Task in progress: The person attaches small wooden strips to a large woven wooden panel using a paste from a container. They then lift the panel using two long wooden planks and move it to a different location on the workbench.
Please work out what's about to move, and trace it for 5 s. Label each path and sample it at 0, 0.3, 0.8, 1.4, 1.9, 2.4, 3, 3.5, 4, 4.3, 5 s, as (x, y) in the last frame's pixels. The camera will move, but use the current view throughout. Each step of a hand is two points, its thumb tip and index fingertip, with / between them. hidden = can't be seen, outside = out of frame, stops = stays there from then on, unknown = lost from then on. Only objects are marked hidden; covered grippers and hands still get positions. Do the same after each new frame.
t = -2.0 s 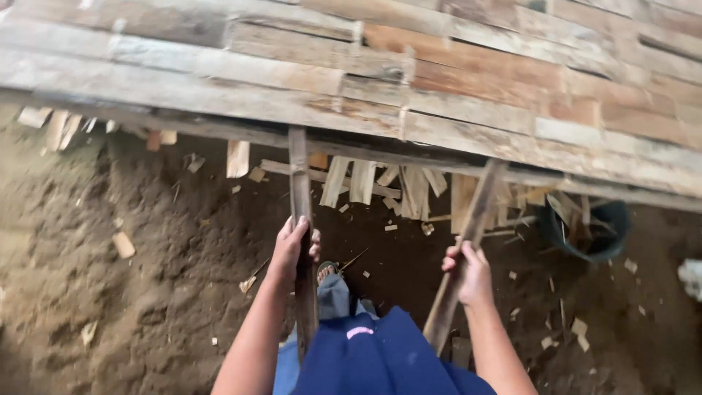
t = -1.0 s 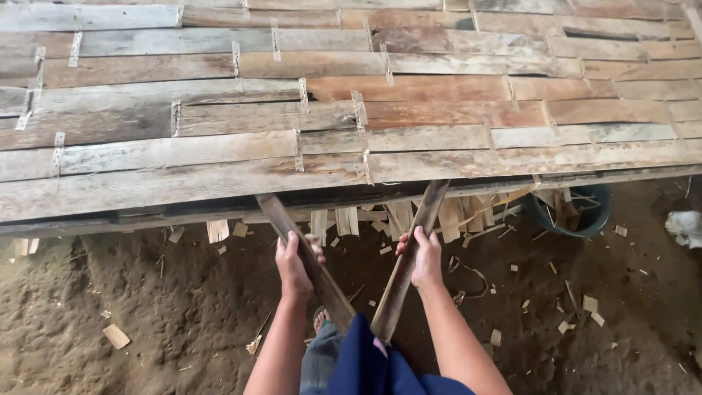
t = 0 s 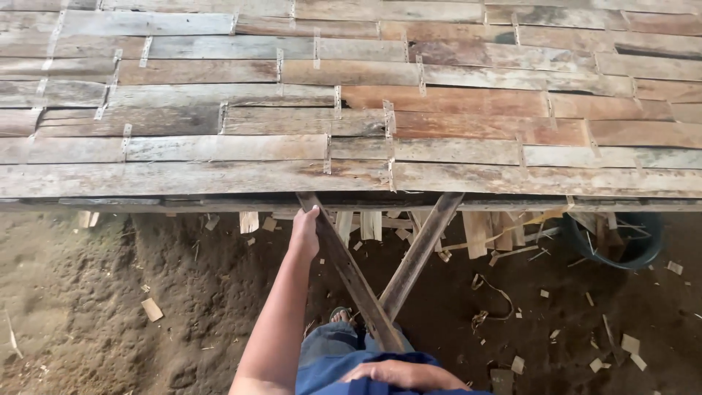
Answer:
large patchwork wood veneer panel: (362, 77) (362, 77) (364, 69) (364, 86) (357, 71) (337, 65) (297, 47) outside outside outside outside
long bamboo slat with small holes: (310, 205) (310, 198) (300, 200) (295, 187) (273, 180) (276, 177) (261, 181) (437, 103) outside outside outside
long bamboo slat with dark patch: (448, 205) (448, 205) (458, 204) (466, 201) (473, 191) (484, 189) (516, 219) outside outside outside outside
left hand: (316, 206)/(315, 209) (312, 199)/(311, 206) (283, 181)/(297, 184) (279, 152)/(289, 156) (264, 153)/(269, 155) (268, 150)/(268, 154) (252, 146)/(257, 153) (440, 69)/(442, 61) outside outside outside
right hand: (441, 384)/(353, 358) (414, 368)/(405, 367) (452, 214)/(434, 221) (477, 183)/(454, 191) (482, 164)/(472, 174) (485, 165)/(480, 172) (522, 191)/(516, 183) outside outside outside outside

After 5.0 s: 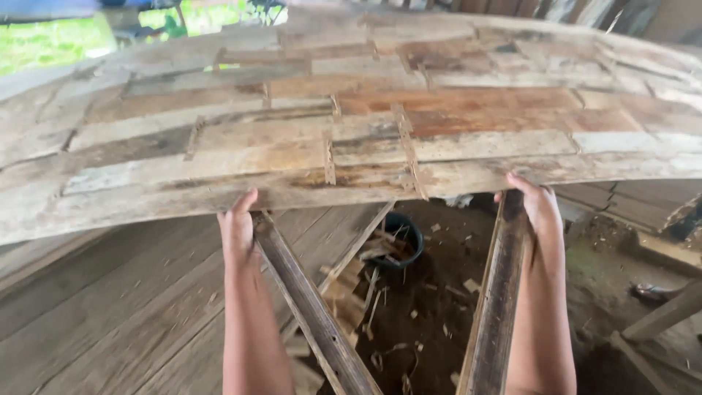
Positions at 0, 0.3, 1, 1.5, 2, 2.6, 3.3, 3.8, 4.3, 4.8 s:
large patchwork wood veneer panel: (356, 86) (359, 84) (355, 88) (348, 91) (348, 91) (355, 98) (349, 104) (338, 104) (346, 105) (356, 95)
long bamboo slat with small holes: (262, 223) (267, 223) (269, 221) (268, 229) (268, 221) (269, 215) (268, 213) (269, 212) (270, 215) (276, 218)
long bamboo slat with dark patch: (512, 203) (517, 201) (520, 200) (517, 210) (516, 202) (513, 196) (522, 194) (521, 193) (525, 195) (525, 199)
left hand: (259, 191)/(259, 195) (262, 192)/(248, 196) (260, 187)/(258, 185) (271, 180)/(252, 191) (261, 185)/(248, 187) (274, 175)/(263, 182) (257, 180)/(224, 208) (260, 179)/(227, 205) (254, 185)/(250, 204) (264, 200)/(265, 215)
right hand: (494, 176)/(497, 186) (492, 175)/(498, 180) (515, 172)/(515, 171) (505, 176)/(506, 177) (496, 171)/(499, 176) (496, 178)/(496, 181) (516, 164)/(513, 167) (513, 164)/(509, 168) (523, 164)/(512, 178) (529, 173)/(511, 188)

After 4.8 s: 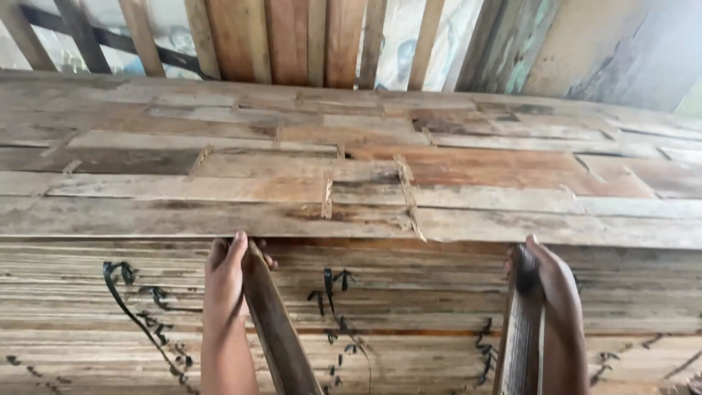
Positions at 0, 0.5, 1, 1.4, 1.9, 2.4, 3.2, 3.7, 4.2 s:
large patchwork wood veneer panel: (351, 145) (347, 150) (349, 170) stops
long bamboo slat with small holes: (252, 258) (249, 267) (248, 316) outside outside hidden hidden hidden hidden
long bamboo slat with dark patch: (525, 267) (529, 267) (542, 281) (569, 338) outside hidden hidden hidden hidden
left hand: (244, 236)/(242, 252) (250, 245)/(246, 250) (257, 273)/(251, 267) (270, 368)/(265, 360) outside unknown
right hand: (528, 239)/(509, 254) (530, 240)/(519, 250) (528, 254)/(514, 262) (546, 309)/(526, 316) outside outside unknown

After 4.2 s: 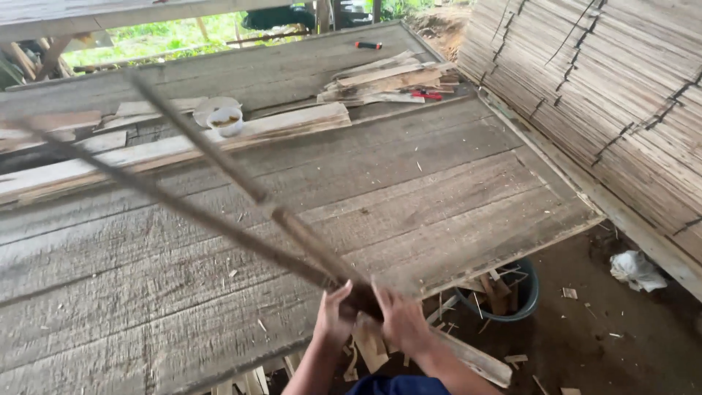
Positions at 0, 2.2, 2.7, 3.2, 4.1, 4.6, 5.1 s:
long bamboo slat with small holes: (287, 263) (304, 251) stops
long bamboo slat with dark patch: (302, 233) (307, 262) (333, 231) (334, 229) (334, 229) (334, 229) (327, 232)
right hand: (358, 317)/(374, 274) (374, 278)/(370, 248) (394, 244)/(397, 216) (399, 268)/(401, 252) (402, 265)/(401, 250) (401, 259)/(400, 244) (382, 251)/(377, 217)

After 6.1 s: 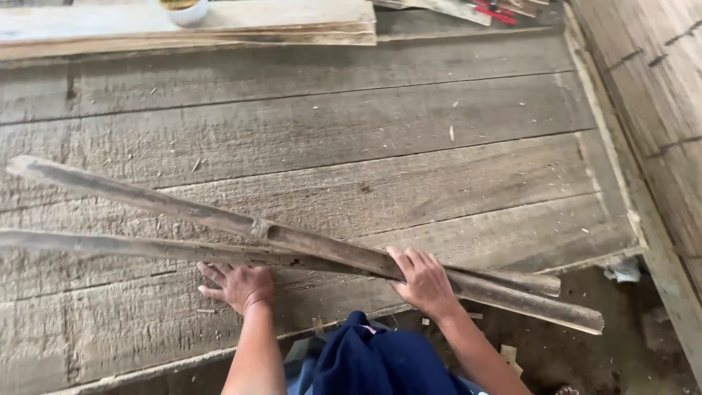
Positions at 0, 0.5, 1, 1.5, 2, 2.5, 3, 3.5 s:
long bamboo slat with small holes: (291, 259) (353, 224) (377, 218) (359, 249) (488, 285) (640, 315) (563, 273) hidden
long bamboo slat with dark patch: (313, 244) (386, 227) (407, 212) (374, 223) (498, 274) (647, 313) (568, 271) hidden
left hand: (248, 266)/(226, 254) (245, 252)/(215, 246) (373, 267)/(345, 209) (423, 308)/(434, 301) (427, 350)/(438, 318) (402, 295)/(405, 282) (391, 267)/(389, 255) (338, 261)/(338, 251)
right hand: (390, 282)/(388, 250) (437, 303)/(455, 284) (428, 320)/(447, 300) (438, 335)/(464, 286) (440, 325)/(452, 312) (535, 319)/(545, 316) (521, 282)/(540, 281) unknown

